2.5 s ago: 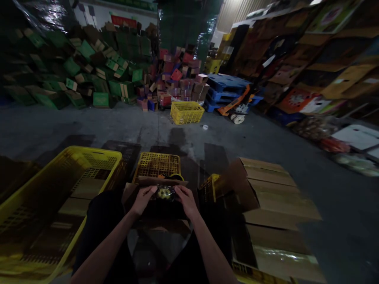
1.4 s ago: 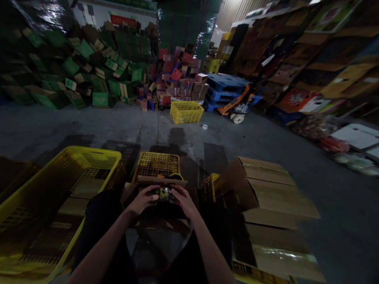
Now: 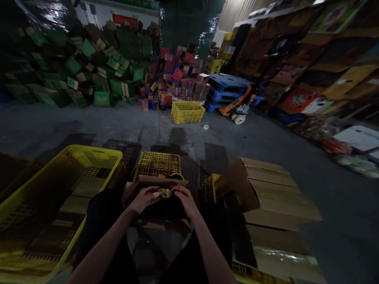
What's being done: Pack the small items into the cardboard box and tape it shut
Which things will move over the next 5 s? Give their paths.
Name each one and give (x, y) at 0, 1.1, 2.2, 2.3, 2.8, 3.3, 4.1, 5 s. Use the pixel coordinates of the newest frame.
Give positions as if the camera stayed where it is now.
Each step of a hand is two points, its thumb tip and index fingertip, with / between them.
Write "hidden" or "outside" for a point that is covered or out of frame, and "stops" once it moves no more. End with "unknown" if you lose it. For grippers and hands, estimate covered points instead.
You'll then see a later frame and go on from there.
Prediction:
clear plastic pack of green fruit: (165, 193) hidden (161, 186) (162, 186) (163, 195) (161, 193) (164, 189) (165, 192)
left hand: (158, 192)/(159, 188) (156, 203)/(156, 195) (151, 184)/(150, 185) (152, 185)/(151, 186) (157, 188)/(158, 187) (154, 184)/(155, 189) (154, 185)/(156, 185) (158, 189)/(160, 187)

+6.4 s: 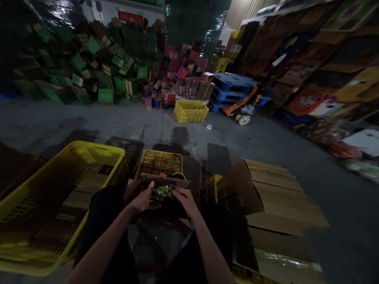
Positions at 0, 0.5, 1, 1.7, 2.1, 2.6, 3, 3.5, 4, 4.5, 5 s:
left hand: (153, 181)/(161, 191) (159, 191)/(160, 187) (159, 191)/(160, 188) (159, 189)/(157, 187) (156, 184)/(153, 184) (155, 185)/(156, 183) (154, 182)/(152, 183) (156, 184)/(158, 186) (157, 188)/(157, 180) (159, 192)/(160, 182) (160, 195)/(162, 185)

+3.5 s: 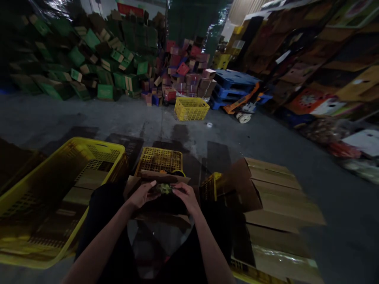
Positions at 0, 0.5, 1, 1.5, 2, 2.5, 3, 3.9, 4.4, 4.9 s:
left hand: (156, 181)/(159, 183) (157, 185)/(157, 177) (159, 189)/(160, 180) (160, 192)/(163, 182) (160, 186)/(161, 184) (155, 179)/(159, 182) (158, 185)/(159, 182) (161, 189)/(164, 181) (162, 191)/(165, 185) (161, 188)/(165, 186)
right hand: (174, 190)/(175, 189) (175, 186)/(173, 181) (173, 190)/(171, 184) (173, 192)/(171, 186) (174, 190)/(173, 180) (170, 194)/(169, 182) (174, 187)/(170, 182) (171, 191)/(168, 186) (173, 188)/(171, 183) (173, 189)/(173, 188)

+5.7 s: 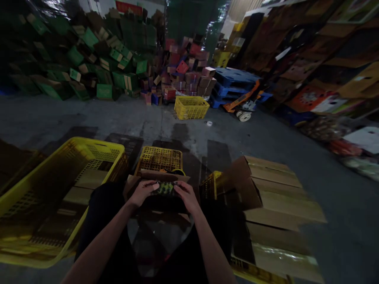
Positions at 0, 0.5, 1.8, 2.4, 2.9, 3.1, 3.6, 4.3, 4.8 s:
left hand: (158, 185)/(159, 183) (156, 181)/(156, 184) (162, 191)/(163, 182) (161, 187)/(162, 179) (159, 185)/(159, 182) (160, 187)/(160, 183) (160, 185)/(161, 183) (161, 189)/(163, 183) (160, 185)/(163, 182)

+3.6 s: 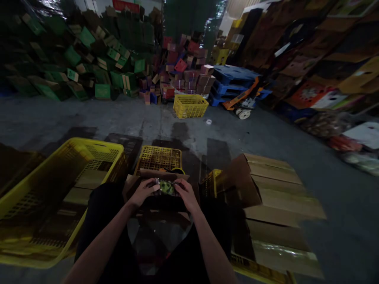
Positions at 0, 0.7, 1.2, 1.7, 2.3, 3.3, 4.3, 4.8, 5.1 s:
left hand: (159, 184)/(160, 182) (160, 188)/(162, 182) (160, 184)/(162, 181) (159, 184)/(162, 181) (156, 180)/(159, 179) (154, 179)/(157, 178) (155, 181)/(156, 178) (160, 188)/(162, 179) (157, 183)/(158, 180)

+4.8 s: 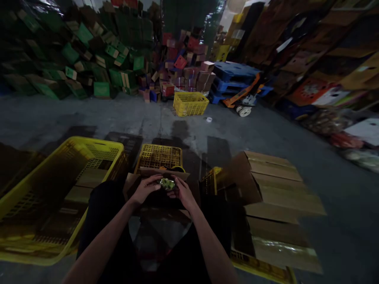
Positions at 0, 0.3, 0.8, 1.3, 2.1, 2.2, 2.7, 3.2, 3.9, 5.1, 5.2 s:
left hand: (160, 186)/(162, 177) (158, 181)/(159, 178) (160, 182)/(163, 178) (156, 177)/(159, 180) (160, 185)/(162, 179) (160, 185)/(160, 179) (164, 190)/(163, 181) (160, 183)/(160, 179) (161, 184)/(161, 181) (158, 181)/(161, 179) (158, 180)/(161, 179)
right hand: (176, 178)/(171, 176) (175, 178)/(169, 184) (173, 179)/(168, 184) (170, 186)/(169, 177) (170, 186)/(166, 184) (169, 186)/(166, 186) (173, 182)/(172, 183) (175, 181)/(175, 179) (175, 179)/(173, 183) (175, 180)/(173, 179) (175, 180)/(173, 180)

